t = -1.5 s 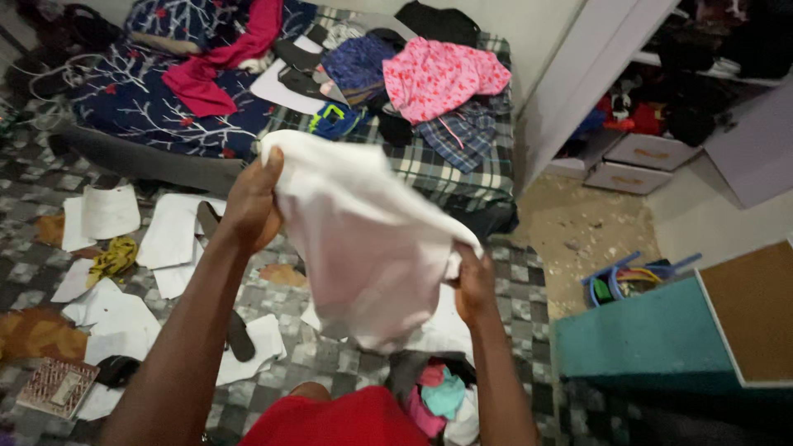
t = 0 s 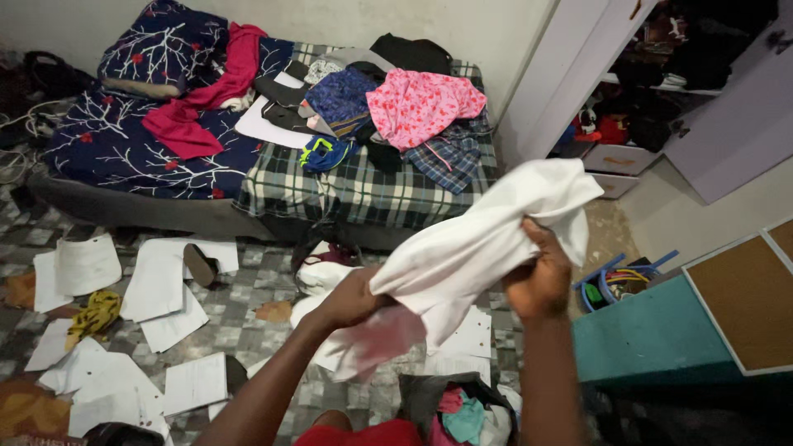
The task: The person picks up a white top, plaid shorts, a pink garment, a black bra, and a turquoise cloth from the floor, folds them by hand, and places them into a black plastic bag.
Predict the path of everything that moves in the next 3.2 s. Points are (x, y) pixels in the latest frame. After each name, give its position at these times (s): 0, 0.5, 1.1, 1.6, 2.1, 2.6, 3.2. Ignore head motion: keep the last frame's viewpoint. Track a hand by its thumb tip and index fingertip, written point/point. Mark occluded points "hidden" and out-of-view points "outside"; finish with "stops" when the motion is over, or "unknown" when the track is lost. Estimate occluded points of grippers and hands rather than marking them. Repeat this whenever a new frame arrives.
white top: (452, 263) (391, 296) (379, 331) (377, 304) (455, 407) outside (472, 378)
left hand: (393, 313)/(404, 281) (387, 284)/(410, 247) (355, 291)/(366, 277) (366, 277)/(355, 262) (442, 408)/(439, 397) (477, 418)/(478, 406) (456, 347)/(458, 336)
right hand: (523, 234)/(510, 215) (383, 328)/(412, 268) (369, 336)/(376, 309) (431, 352)/(442, 342) (496, 415)/(465, 390) outside/(499, 445) (479, 372)/(509, 377)

